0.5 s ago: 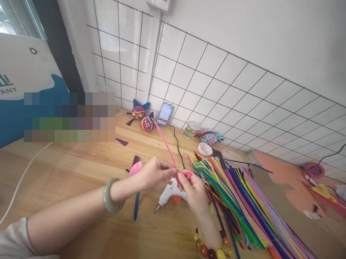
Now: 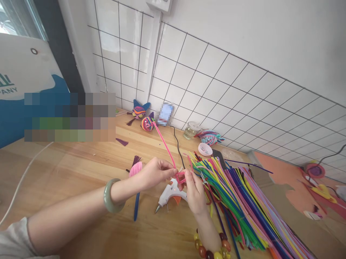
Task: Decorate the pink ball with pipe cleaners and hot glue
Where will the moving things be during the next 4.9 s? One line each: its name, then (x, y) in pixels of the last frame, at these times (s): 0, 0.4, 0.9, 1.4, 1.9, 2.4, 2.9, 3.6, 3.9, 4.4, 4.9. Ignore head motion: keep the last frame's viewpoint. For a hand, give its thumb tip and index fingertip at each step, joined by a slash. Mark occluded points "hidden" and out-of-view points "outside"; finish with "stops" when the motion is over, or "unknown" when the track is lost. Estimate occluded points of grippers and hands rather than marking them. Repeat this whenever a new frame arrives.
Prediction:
pink pipe cleaner: (170, 155) (170, 156) (170, 157) (168, 156) (166, 156) (164, 157) (154, 143) (151, 143) (152, 144) (148, 162) (148, 163)
white hot glue gun: (170, 192) (170, 192) (170, 192) (170, 192) (170, 192) (170, 192) (169, 192) (188, 172) (197, 168) stops
left hand: (179, 171)/(177, 180) (180, 173)/(175, 181) (180, 177)/(177, 182) (180, 175)/(176, 181) (179, 174)/(175, 182) (177, 169)/(173, 176) (169, 149)/(170, 156) (167, 147)/(163, 148) (168, 148)/(165, 148) (166, 156)/(170, 156) (165, 156)/(171, 157)
right hand: (187, 169)/(179, 180) (184, 169)/(179, 181) (183, 170)/(178, 181) (181, 171)/(178, 183) (182, 172)/(177, 183) (191, 168)/(179, 178) (174, 198)/(179, 198) (191, 176)/(185, 179) (195, 174)/(190, 175) (197, 175)/(192, 177) (195, 175)/(192, 180)

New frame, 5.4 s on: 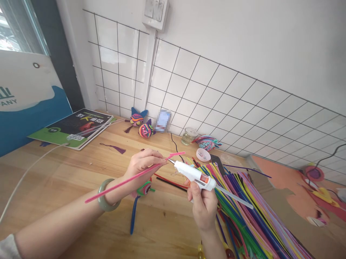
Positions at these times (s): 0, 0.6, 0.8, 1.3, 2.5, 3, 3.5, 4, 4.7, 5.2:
pink pipe cleaner: (144, 171) (145, 171) (145, 171) (145, 171) (145, 171) (145, 170) (144, 170) (144, 170) (144, 170) (147, 152)
white hot glue gun: (195, 176) (196, 176) (196, 176) (195, 176) (195, 176) (195, 176) (195, 176) (194, 176) (195, 176) (187, 183)
left hand: (163, 163)/(168, 165) (163, 163)/(167, 164) (164, 163)/(168, 165) (163, 164)/(168, 166) (164, 164)/(168, 165) (163, 163)/(168, 165) (163, 163)/(168, 164) (163, 164)/(167, 164) (164, 163)/(167, 164) (164, 155)/(160, 155)
right hand: (193, 183)/(190, 189) (194, 183)/(191, 190) (193, 183)/(191, 190) (193, 183)/(190, 187) (193, 183)/(189, 185) (194, 183)/(189, 184) (193, 184)/(189, 182) (193, 182)/(189, 181) (194, 182)/(190, 185) (194, 180)/(184, 191)

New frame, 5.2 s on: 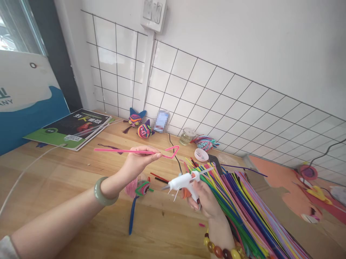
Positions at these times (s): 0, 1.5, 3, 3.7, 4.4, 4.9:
pink pipe cleaner: (146, 153) (158, 165) stops
white hot glue gun: (185, 183) (164, 195) stops
left hand: (162, 155)/(159, 155) (174, 182)/(169, 179) stops
right hand: (192, 179)/(183, 190) (177, 181)/(174, 186) stops

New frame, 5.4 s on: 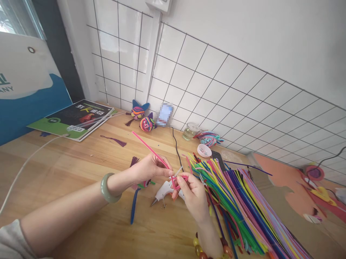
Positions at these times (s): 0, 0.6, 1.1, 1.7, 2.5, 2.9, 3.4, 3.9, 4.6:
pink pipe cleaner: (161, 159) (163, 158) (163, 158) (164, 157) (164, 157) (164, 157) (163, 156) (161, 154) (158, 149)
left hand: (175, 176)/(172, 174) (176, 176)/(173, 175) (177, 175)/(172, 176) (177, 175)/(172, 176) (177, 175)/(172, 174) (177, 174)/(171, 174) (176, 172)/(172, 172) (174, 164)/(170, 167) (171, 158)/(167, 159)
right hand: (178, 176)/(175, 182) (178, 176)/(175, 182) (178, 176)/(175, 182) (178, 176)/(175, 182) (177, 175)/(174, 183) (178, 174)/(174, 182) (182, 173)/(174, 178) (189, 168)/(184, 167) (188, 170)/(183, 170)

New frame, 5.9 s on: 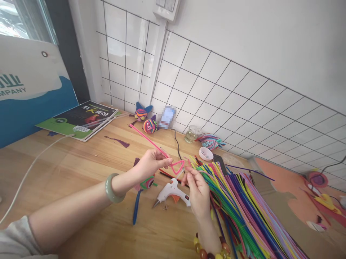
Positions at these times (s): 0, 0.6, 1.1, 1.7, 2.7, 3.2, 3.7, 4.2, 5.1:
pink pipe cleaner: (161, 151) (161, 151) (162, 152) (165, 158) (165, 157) (165, 158) (165, 158) (166, 158) (168, 158)
left hand: (175, 161)/(171, 162) (175, 161)/(172, 163) (176, 162)/(171, 162) (183, 174)/(178, 176) (181, 174)/(177, 174) (182, 173)/(177, 176) (182, 174)/(177, 176) (182, 174)/(178, 177) (182, 173)/(176, 174)
right hand: (188, 172)/(185, 169) (188, 172)/(188, 165) (187, 173)/(186, 165) (182, 174)/(177, 179) (177, 177)/(175, 180) stops

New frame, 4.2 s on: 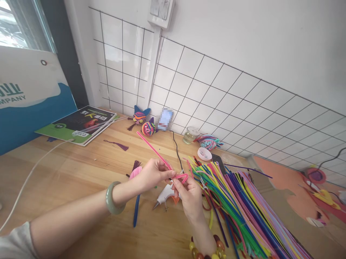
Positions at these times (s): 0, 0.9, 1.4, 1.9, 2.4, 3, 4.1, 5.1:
pink pipe cleaner: (164, 160) (166, 159) (165, 160) (165, 157) (153, 137) (149, 132) (165, 154) (168, 182)
white hot glue gun: (167, 193) (167, 193) (167, 193) (167, 193) (167, 193) (169, 192) (169, 161) (166, 157)
left hand: (180, 174)/(176, 177) (180, 174)/(175, 174) (179, 179)/(175, 170) (179, 174)/(174, 170) (164, 146)/(161, 138) (160, 140)/(157, 131) (171, 165)/(174, 159) (173, 178)/(168, 169)
right hand: (174, 178)/(175, 183) (174, 178)/(174, 181) (175, 177)/(175, 180) (175, 176)/(172, 178) (184, 161)/(179, 157) (177, 199)/(176, 199) (178, 155)/(177, 149) (175, 179)/(165, 180)

